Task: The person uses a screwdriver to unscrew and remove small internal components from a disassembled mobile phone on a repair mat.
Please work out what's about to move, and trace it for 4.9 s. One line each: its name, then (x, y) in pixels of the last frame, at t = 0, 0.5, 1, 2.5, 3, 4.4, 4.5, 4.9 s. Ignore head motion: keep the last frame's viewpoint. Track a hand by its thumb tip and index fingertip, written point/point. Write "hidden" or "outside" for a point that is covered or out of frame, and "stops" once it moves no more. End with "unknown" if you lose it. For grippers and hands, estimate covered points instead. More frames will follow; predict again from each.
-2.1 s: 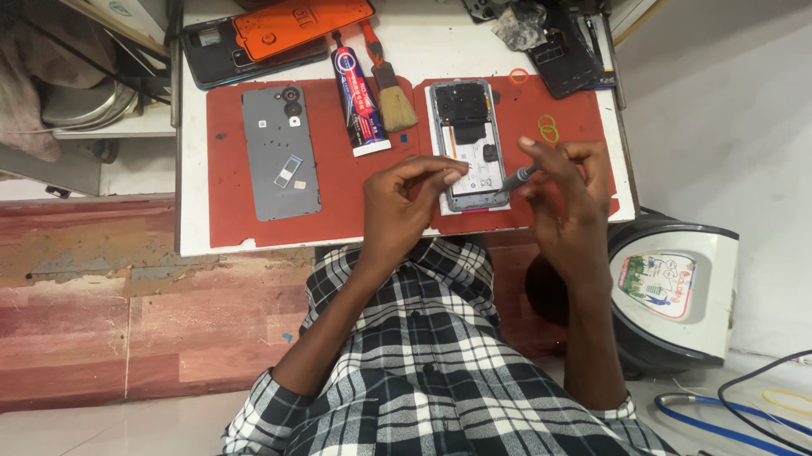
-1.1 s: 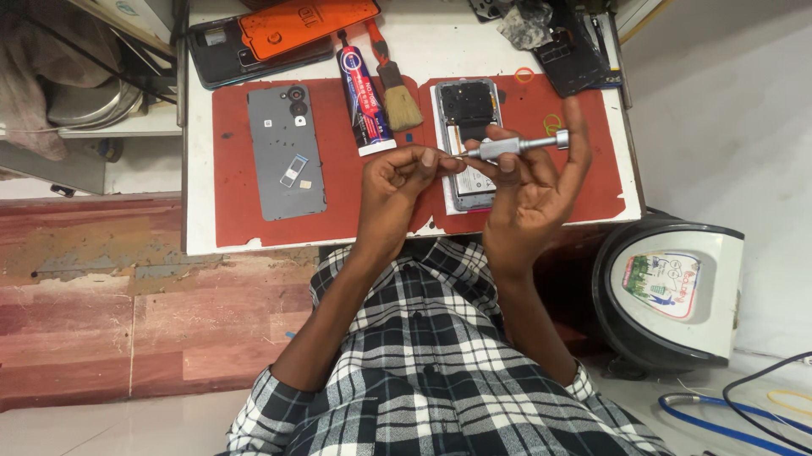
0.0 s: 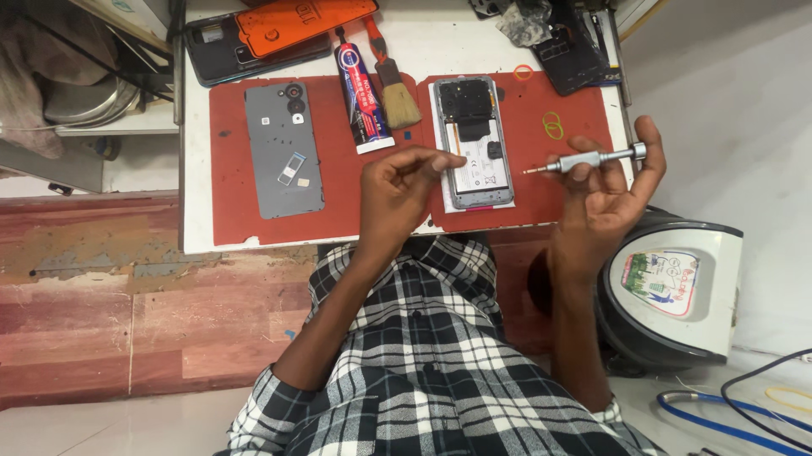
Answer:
silver precision screwdriver: (585, 161) (568, 176) (566, 180) (563, 178) (565, 177) (530, 183) (528, 183) (535, 178)
left hand: (444, 159)/(454, 160) (465, 178)/(469, 174) (467, 178)/(468, 176) (465, 178)/(466, 178) (471, 195)/(475, 198) (473, 188)/(470, 188) stops
right hand: (579, 160)/(642, 131) (558, 175)/(619, 145) (555, 179)/(612, 148) (554, 175)/(609, 145) (554, 178)/(613, 145) (540, 188)/(537, 144) (536, 190)/(541, 144) (532, 191)/(552, 141)

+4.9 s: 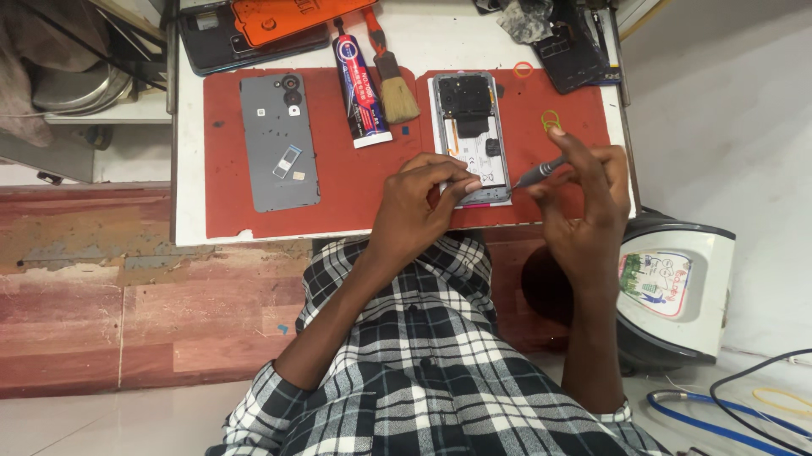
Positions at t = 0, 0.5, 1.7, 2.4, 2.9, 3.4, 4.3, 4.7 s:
silver precision screwdriver: (537, 174) (544, 177) (539, 174) (528, 172) (538, 169) (516, 172) (539, 174) (542, 173)
right hand: (533, 186)/(555, 135) (554, 182)/(575, 135) (534, 180)/(571, 134) (524, 176)/(585, 129) (542, 170)/(579, 125) (527, 169)/(544, 135) (527, 175)/(604, 147) (531, 173)/(607, 143)

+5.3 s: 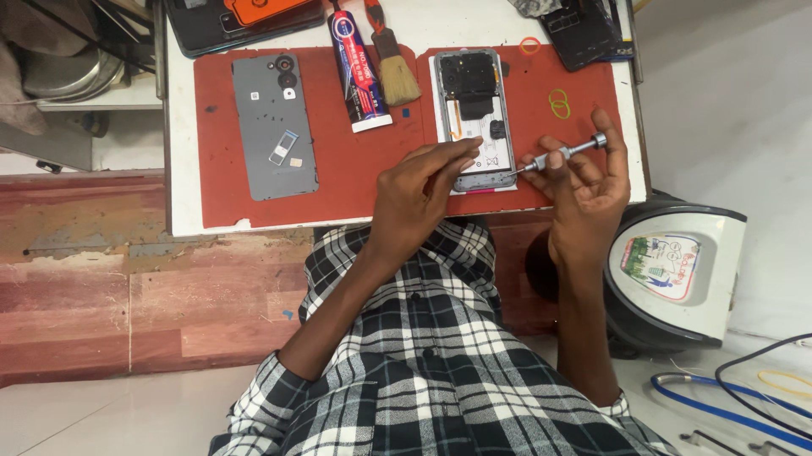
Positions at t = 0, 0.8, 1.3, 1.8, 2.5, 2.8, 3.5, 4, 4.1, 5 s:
silver precision screwdriver: (556, 156) (553, 160) (549, 162) (523, 173) (516, 171) (515, 172) (514, 169) (522, 165) (520, 167) (518, 170)
left hand: (466, 161)/(474, 140) (470, 168)/(476, 150) (470, 169)/(473, 161) (472, 178)/(471, 174) (473, 173)/(473, 166) (474, 171)/(470, 162) (476, 168)/(466, 159) stops
right hand: (552, 153)/(595, 114) (551, 156)/(597, 113) (551, 167)/(587, 120) (531, 173)/(533, 140) (534, 173)/(527, 138) (505, 180)/(521, 137) (511, 172)/(519, 134) (509, 173)/(531, 129) (525, 171)/(527, 139) (530, 166)/(528, 135)

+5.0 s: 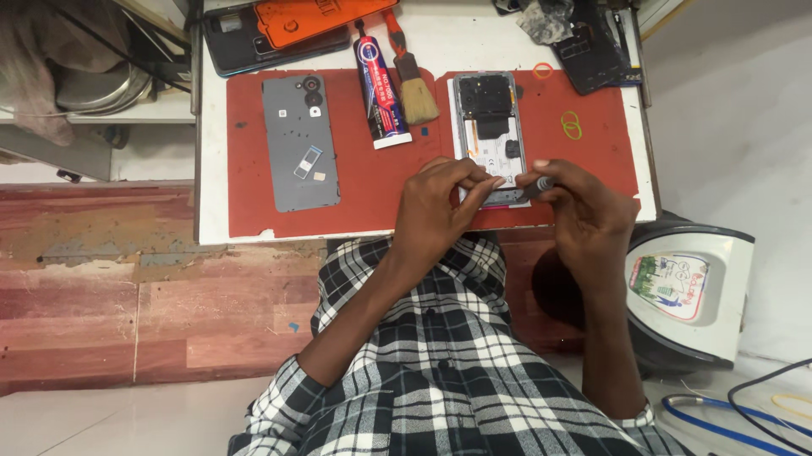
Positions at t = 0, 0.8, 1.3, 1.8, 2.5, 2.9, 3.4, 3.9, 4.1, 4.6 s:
silver precision screwdriver: (535, 189) (534, 186) (577, 163) (546, 170) (536, 180) (544, 178) (559, 170) (553, 179) (549, 182) (534, 188)
left hand: (497, 183)/(485, 181) (497, 184)/(484, 183) (493, 195)/(490, 185) (491, 194)/(487, 184) (490, 197)/(489, 185) (485, 195)/(489, 183) (496, 210)/(494, 170) stops
right hand: (546, 185)/(545, 156) (540, 181)/(544, 145) (561, 172)/(619, 120) (535, 176)/(603, 134) (535, 184)/(585, 145) (535, 184)/(596, 144) (546, 179)/(617, 136) (551, 183)/(600, 138) (553, 186)/(594, 141) (540, 191)/(562, 147)

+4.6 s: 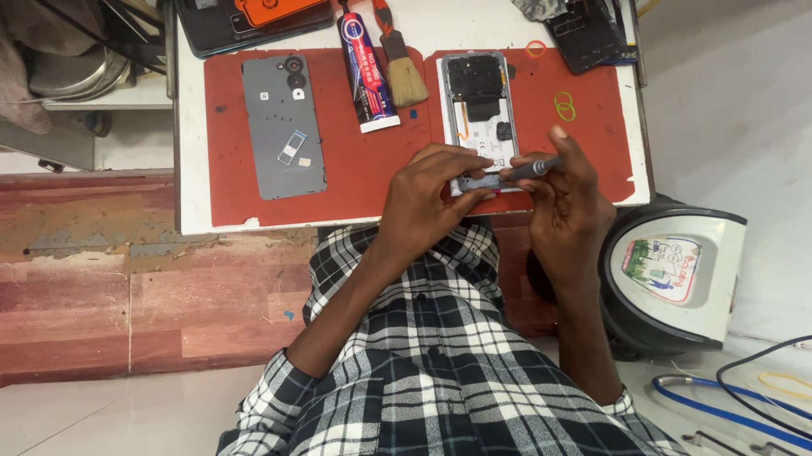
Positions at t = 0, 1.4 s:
right hand: (534, 173)/(557, 126) (524, 178)/(540, 137)

